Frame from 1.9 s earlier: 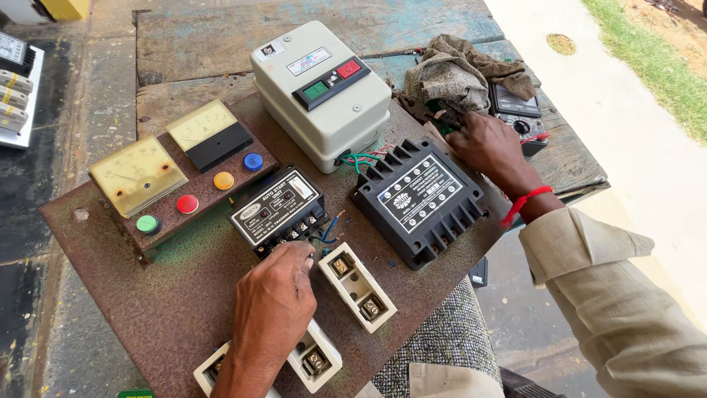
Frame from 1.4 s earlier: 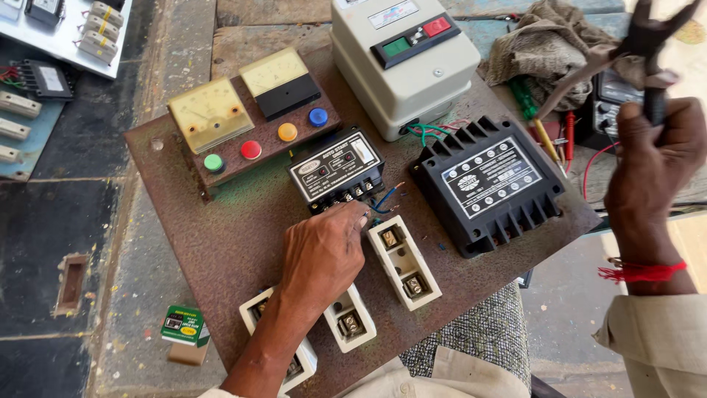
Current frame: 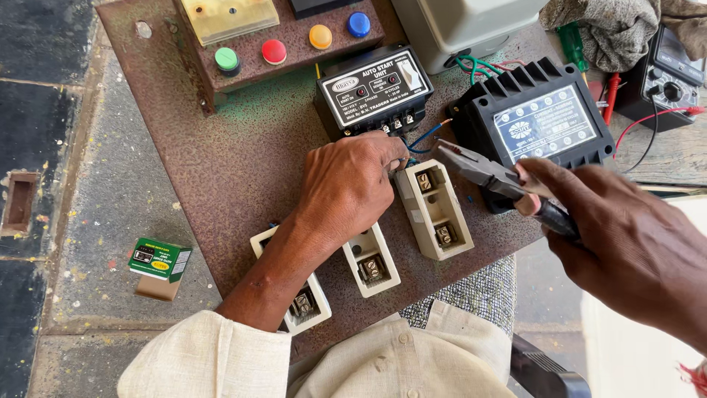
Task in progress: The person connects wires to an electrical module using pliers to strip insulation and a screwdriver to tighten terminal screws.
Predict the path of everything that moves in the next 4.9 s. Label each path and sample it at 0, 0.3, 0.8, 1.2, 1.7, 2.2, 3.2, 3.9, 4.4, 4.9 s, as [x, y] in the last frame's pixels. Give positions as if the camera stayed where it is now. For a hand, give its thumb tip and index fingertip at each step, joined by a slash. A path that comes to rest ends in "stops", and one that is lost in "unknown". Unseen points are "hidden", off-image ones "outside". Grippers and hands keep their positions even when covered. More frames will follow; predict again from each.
combination pliers with pink and black handles: [514, 188] [497, 179] [495, 200] [524, 169] [494, 170] [532, 201] [506, 217] [495, 190] [553, 196] [530, 153]
bunch of blue and green wires: [418, 147] [417, 146] [412, 149] [416, 150] [417, 148] [422, 155] [419, 155] [417, 150] [419, 147] [444, 134]
left hand: [380, 164]/[404, 157] [380, 169]/[404, 163] [388, 166]/[395, 167] [382, 162]/[399, 161] [388, 161]/[400, 161] [390, 166]/[408, 162] [389, 165]/[408, 161] [386, 167]/[399, 163] [392, 157]/[407, 148] [416, 158]/[425, 142]
right hand: [557, 235]/[532, 160] [553, 216]/[530, 152] [527, 227]/[532, 224] [568, 206]/[545, 148] [537, 191]/[529, 149] [550, 256]/[539, 233] [531, 271]/[511, 245] [547, 235]/[538, 180] [577, 259]/[564, 225] [586, 184]/[576, 118]

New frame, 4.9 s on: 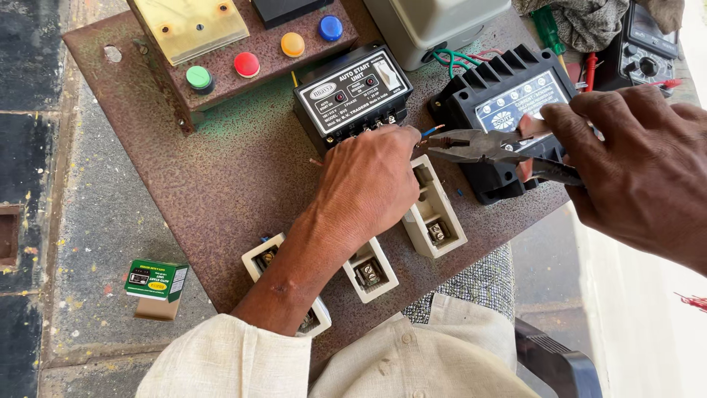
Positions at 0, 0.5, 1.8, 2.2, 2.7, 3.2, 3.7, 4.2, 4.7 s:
combination pliers with pink and black handles: [514, 148] [509, 149] [508, 150] [508, 195] [514, 155] [512, 191] [517, 161] [511, 195] [516, 158]
bunch of blue and green wires: [426, 134] [422, 129] [423, 139] [419, 141] [424, 141] [418, 142] [422, 142] [420, 140] [417, 145]
left hand: [400, 161]/[407, 144] [406, 161]/[408, 159] [396, 160]/[411, 156] [395, 159]/[407, 159] [395, 164]/[410, 159] [396, 160]/[405, 155] stops
right hand: [571, 175]/[556, 110] [562, 166]/[542, 114] [563, 155]/[549, 101] [568, 257]/[536, 237] [572, 183]/[548, 120] [557, 241]/[553, 209] [573, 192]/[547, 132] [550, 223]/[536, 181] [574, 187]/[544, 128]

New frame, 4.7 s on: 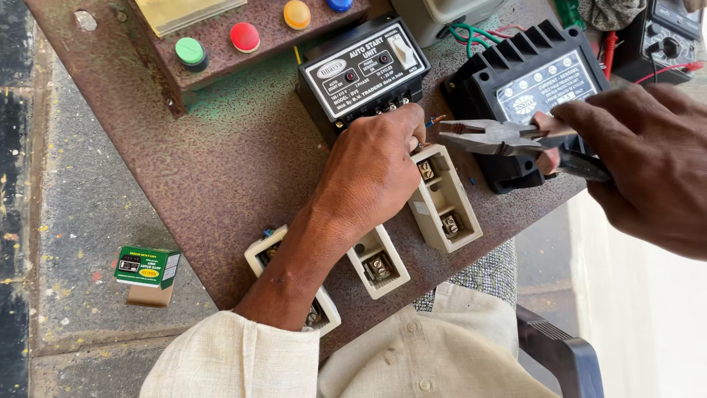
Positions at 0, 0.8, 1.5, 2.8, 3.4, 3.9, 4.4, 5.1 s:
combination pliers with pink and black handles: [530, 140] [525, 192] [503, 160] [520, 142] [513, 191] [549, 129] [520, 139] [536, 145]
bunch of blue and green wires: [428, 126] [430, 128] [424, 126] [427, 132] [424, 143] [423, 128] stops
left hand: [402, 139]/[416, 135] [404, 139]/[417, 142] [399, 140]/[413, 132] [413, 133]/[425, 130] [414, 141]/[416, 150] [410, 128]/[419, 125] stops
right hand: [591, 171]/[563, 108] [552, 245]/[527, 222] [568, 196]/[553, 149] [567, 157]/[558, 111] [573, 228]/[548, 192] [599, 170]/[567, 102] [576, 162]/[560, 104] [593, 190]/[570, 117]

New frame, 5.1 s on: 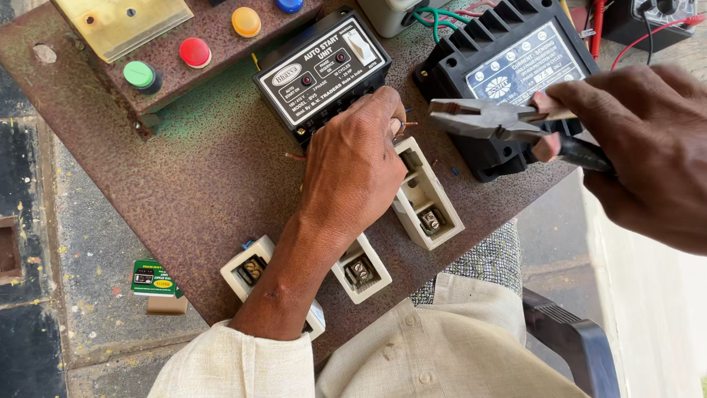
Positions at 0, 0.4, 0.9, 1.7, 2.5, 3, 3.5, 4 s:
combination pliers with pink and black handles: [528, 125] [502, 127] [550, 160] [513, 158] [508, 129] [527, 171] [503, 137] [542, 166]
right hand: [592, 168]/[561, 92] [566, 143]/[558, 78] [565, 220]/[542, 189] [560, 216]/[547, 186] [559, 155]/[542, 95] [559, 228]/[531, 195] [560, 178]/[535, 106] [582, 223]/[530, 209]

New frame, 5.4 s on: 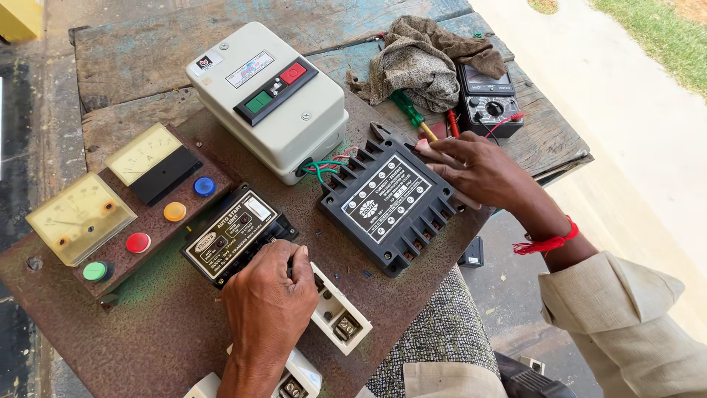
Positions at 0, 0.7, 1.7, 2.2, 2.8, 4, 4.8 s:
green-handled screwdriver: [418, 118] [422, 99] [298, 222] [299, 224] [293, 228] [298, 227] [328, 175]
bunch of blue and green wires: hidden [286, 261] [274, 269] [277, 266] [270, 272] [276, 264] [276, 252]
left hand: [302, 253]/[298, 258] [297, 265]/[282, 246] [274, 289]/[258, 256] [264, 285]/[259, 262] [252, 284]/[247, 264] [285, 297]/[280, 265] [284, 255]/[278, 263]
right hand: [435, 163]/[435, 149] [434, 105]/[438, 96] [285, 239]/[293, 224] [289, 250]/[289, 242] [271, 251]/[284, 244] [287, 248]/[292, 239] [374, 111]/[343, 159]

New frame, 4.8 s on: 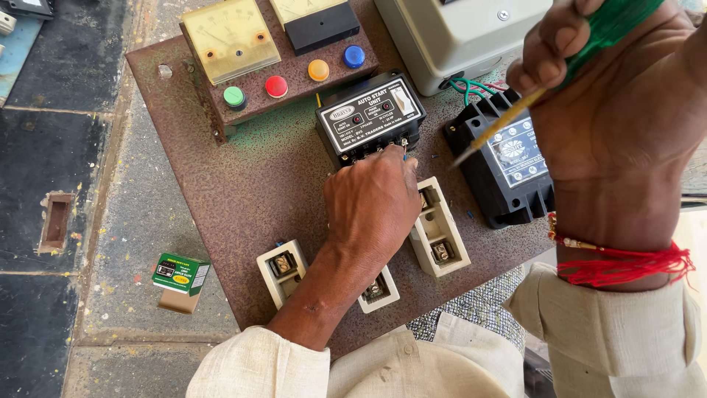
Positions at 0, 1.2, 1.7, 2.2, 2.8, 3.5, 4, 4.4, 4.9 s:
green-handled screwdriver: [552, 80] [503, 58] [464, 60] [462, 65] [484, 65] [491, 74] [601, 50] [518, 179] [517, 182]
left hand: [414, 161]/[401, 168] [407, 161]/[395, 177] [409, 162]/[397, 176] [407, 163]/[396, 182] [406, 165]/[397, 185] [406, 164]/[397, 183] [405, 165]/[397, 183] [405, 162]/[397, 171] [405, 165]/[395, 174]
right hand: [687, 10]/[577, 68] outside/[506, 82] outside/[458, 44] outside/[444, 1] outside/[476, 5] outside/[486, 24] [509, 50]/[488, 94] [428, 176]/[414, 149] [428, 186]/[412, 148]

